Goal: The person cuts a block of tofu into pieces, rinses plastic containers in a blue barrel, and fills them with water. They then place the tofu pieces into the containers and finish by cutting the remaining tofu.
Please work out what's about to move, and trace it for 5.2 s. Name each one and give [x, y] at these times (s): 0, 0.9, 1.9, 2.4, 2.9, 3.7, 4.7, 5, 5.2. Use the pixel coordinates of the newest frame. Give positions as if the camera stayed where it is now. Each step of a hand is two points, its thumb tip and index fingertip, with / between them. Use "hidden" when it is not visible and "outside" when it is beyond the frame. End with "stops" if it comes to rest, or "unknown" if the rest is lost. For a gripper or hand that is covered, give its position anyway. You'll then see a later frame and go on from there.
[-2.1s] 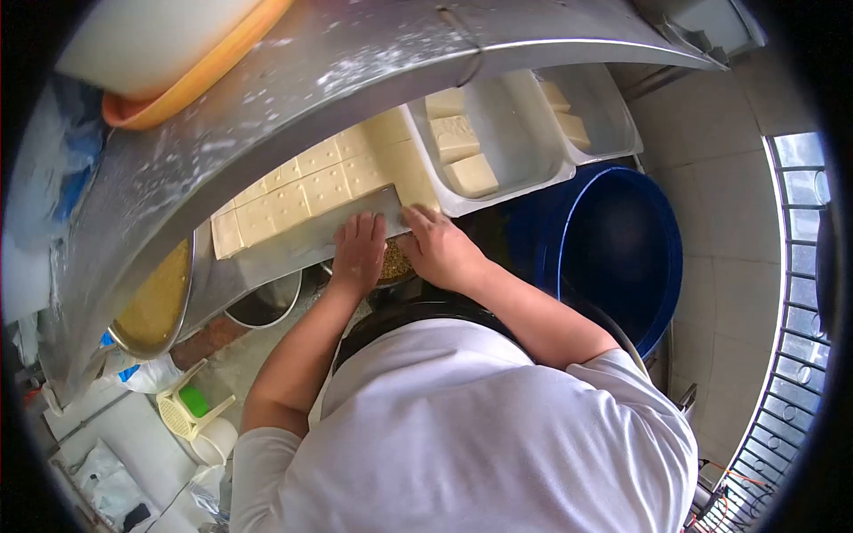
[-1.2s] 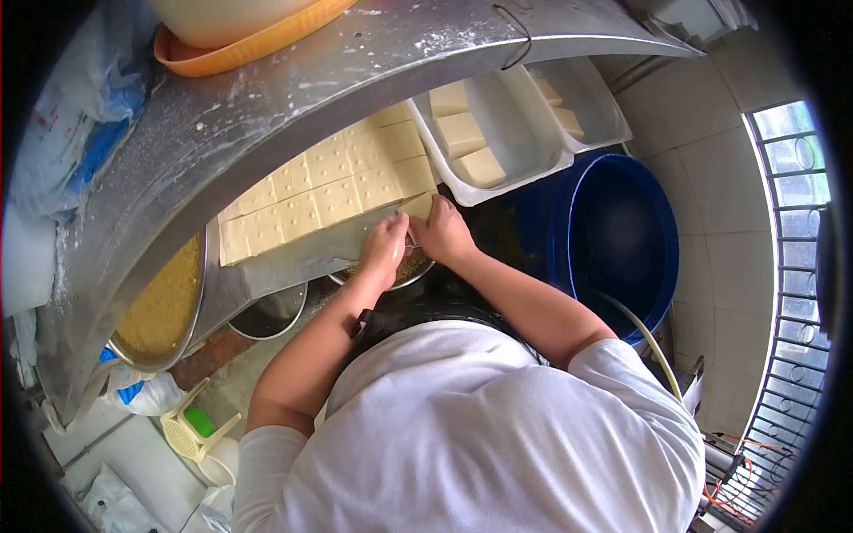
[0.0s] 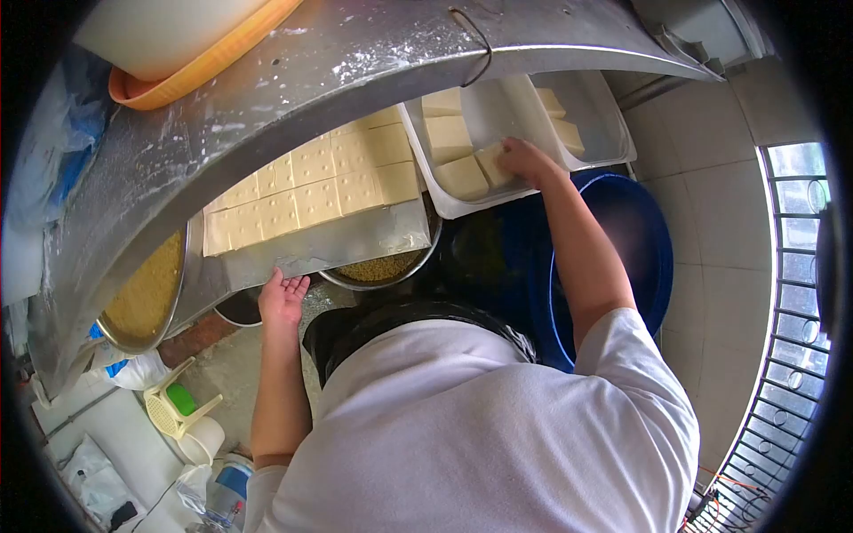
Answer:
tofu block: [217, 232] [217, 232] [223, 249] [223, 253] [237, 290] hidden hidden hidden hidden
tofu block: [244, 224] [244, 224] [244, 224] [244, 224] [244, 224] [244, 224] [258, 234] [245, 251] [256, 235]
left hand: [275, 264]/[283, 262] [218, 263]/[217, 273] [229, 233]/[220, 233] [228, 242]/[217, 236] [226, 286]/[229, 272] [264, 230]/[264, 233] [258, 218]/[253, 221] [235, 242]/[239, 234] [238, 227]/[247, 214]
right hand: [501, 160]/[497, 153] [418, 198]/[417, 169] [418, 196]/[420, 168] [416, 197]/[419, 166] [278, 266]/[277, 237] [455, 53]/[454, 42] [432, 82]/[436, 67] [347, 151]/[352, 126] [285, 212]/[292, 175]

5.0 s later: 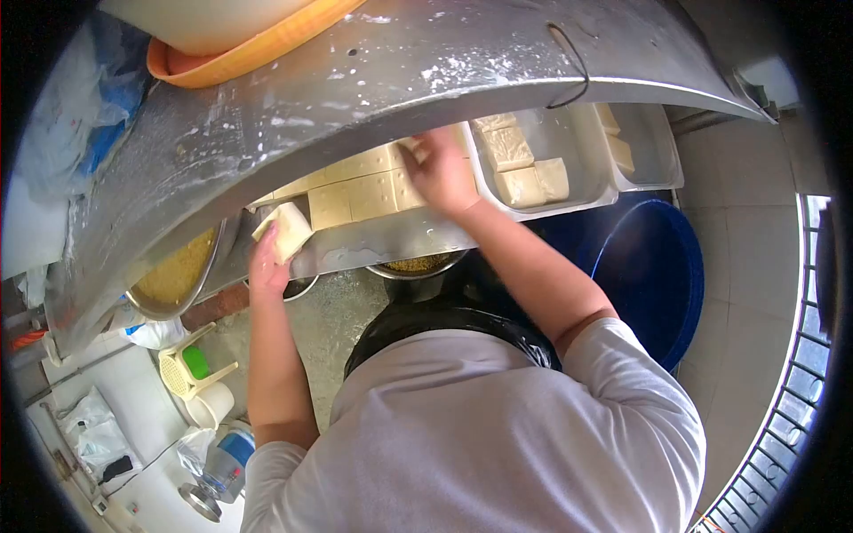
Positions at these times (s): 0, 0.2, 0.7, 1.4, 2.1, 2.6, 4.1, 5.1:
tofu block: [284, 231] [298, 217] [537, 114] [521, 104] stops
tofu block: [329, 205] [329, 205] [329, 205] [329, 205] [335, 202] [333, 210] [638, 129] [625, 123]
left hand: [274, 221]/[279, 213] [280, 208]/[291, 195] [307, 210]/[311, 210] [395, 172]/[404, 179] [342, 182]/[321, 188] [346, 192]/[329, 182] [384, 229]/[383, 225] [378, 174]/[376, 177]
right hand: [403, 145]/[410, 119] [333, 200]/[343, 162] [541, 98]/[539, 89] [453, 133]/[441, 142] [454, 187]/[453, 178] [401, 225]/[385, 200] [646, 117]/[647, 114] [459, 203]/[452, 187]

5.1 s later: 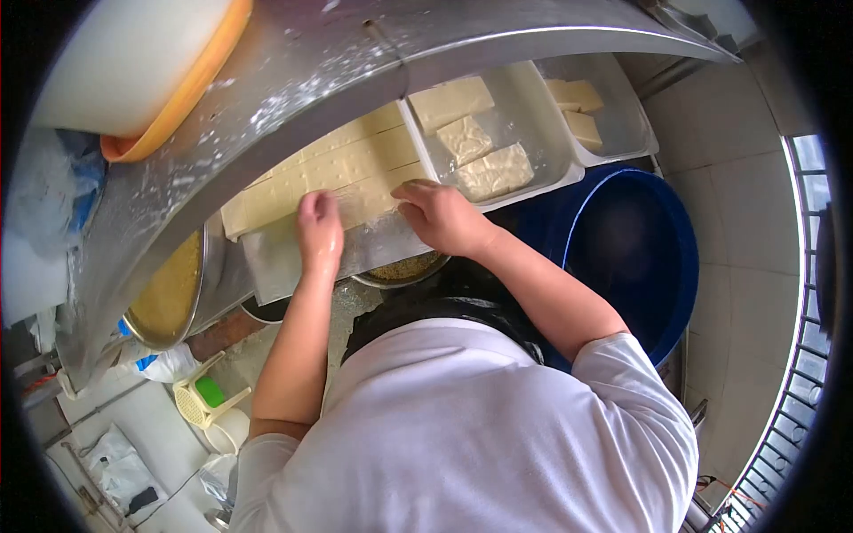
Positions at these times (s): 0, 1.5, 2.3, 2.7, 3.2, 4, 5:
tofu block: [346, 208] [394, 194] [603, 130] stops
white plastic jug scoop: hidden hidden [573, 253] [573, 253] [530, 263] [594, 252] [695, 139]
left hand: [334, 190]/[335, 193] [358, 178]/[375, 169] [403, 220]/[405, 213] [494, 193]/[489, 161] [534, 203]/[514, 162] [533, 202]/[513, 162] [615, 75]/[615, 78]
right hand: [405, 206]/[398, 192] [396, 179]/[402, 156] [607, 123]/[605, 119] [621, 229]/[617, 232] [551, 245]/[556, 241] [595, 261]/[599, 263] [656, 81]/[649, 62]

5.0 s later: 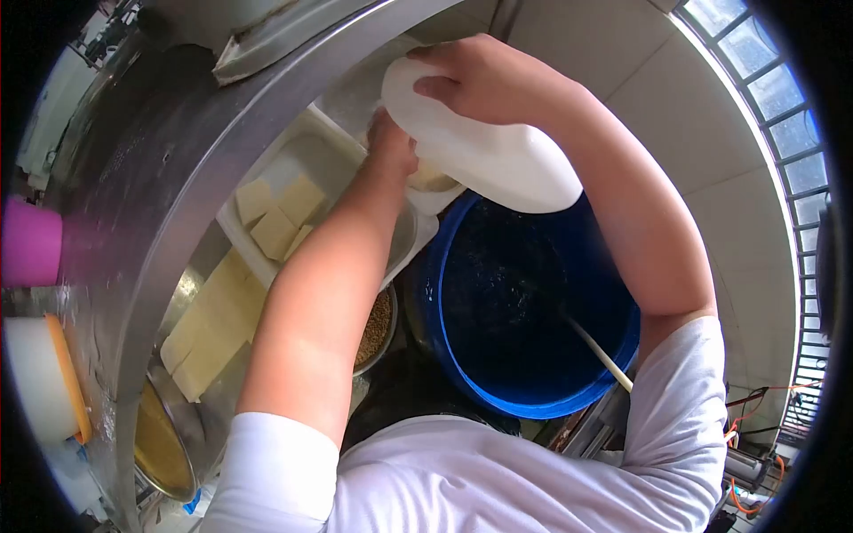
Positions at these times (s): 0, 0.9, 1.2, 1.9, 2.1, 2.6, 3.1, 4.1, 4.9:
tofu block: [267, 339] [267, 339] [267, 339] [267, 339] [267, 339] [271, 335] [262, 356] [329, 217] [321, 224]
white plastic jug scoop: [482, 144] [446, 57] [436, 75] [505, 340] [407, 414] stops
left hand: [412, 91]/[420, 91] [353, 81]/[357, 75] [352, 100]/[358, 89] [284, 382]/[281, 377] [257, 361]/[255, 363] [256, 316]/[266, 311] [251, 351]/[255, 338] [281, 378]/[274, 368] [295, 392]/[281, 370]
right hand: [426, 80]/[415, 58] [334, 109]/[311, 93] [330, 137]/[300, 118] [547, 271]/[549, 244] [469, 279]/[469, 259] [305, 357]/[284, 323] [292, 363]/[277, 329] [324, 208]/[335, 186] [276, 338]/[292, 297]

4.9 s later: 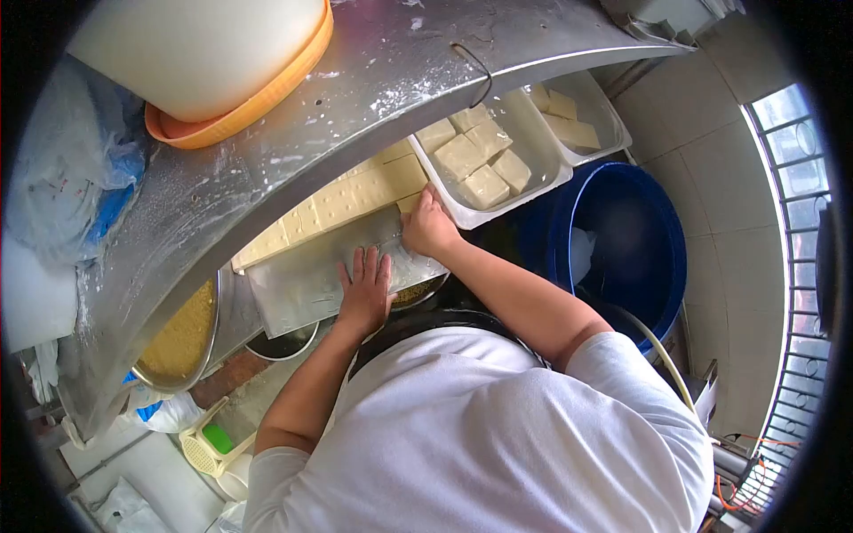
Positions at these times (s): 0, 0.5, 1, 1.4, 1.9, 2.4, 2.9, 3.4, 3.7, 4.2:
tofu block: [411, 205] [401, 211] [524, 145] [518, 157] stops
left hand: [388, 282]/[383, 254] [386, 204]/[397, 212] [374, 255]/[379, 254] [315, 306]/[330, 309] [319, 305]/[330, 302] [326, 272]/[337, 283] [199, 322]/[211, 317] [199, 325]/[205, 322] [194, 331]/[200, 327] [186, 341]/[191, 335]
right hand: [404, 215]/[433, 185] [398, 219]/[417, 190] [519, 133]/[527, 115] [521, 149]/[520, 135] [507, 150]/[511, 140] [368, 202]/[364, 203] [398, 287]/[369, 251] [403, 268]/[373, 255] unknown

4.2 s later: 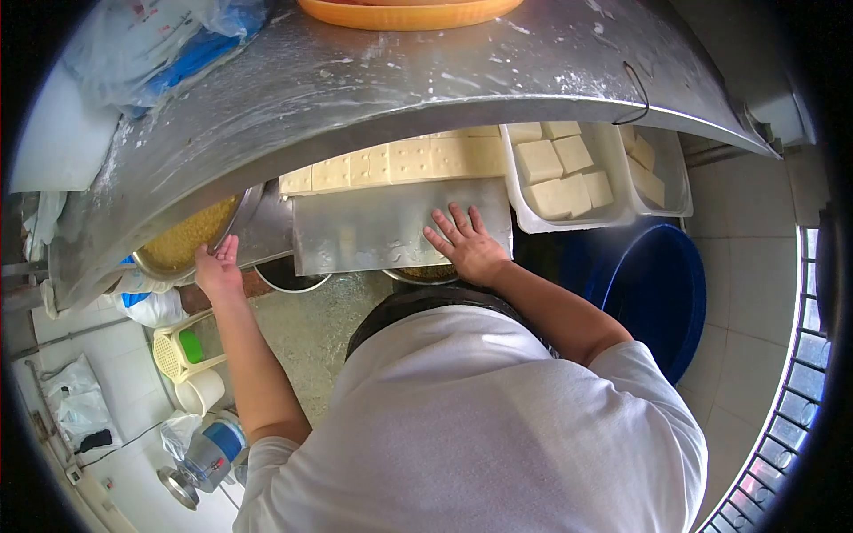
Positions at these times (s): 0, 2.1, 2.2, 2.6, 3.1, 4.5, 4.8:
left hand: [202, 241]/[209, 237] [295, 153]/[296, 154] [295, 153]/[294, 153] [301, 156]/[292, 150] [300, 156]/[289, 151] [296, 167]/[284, 164] [298, 168]/[293, 168]

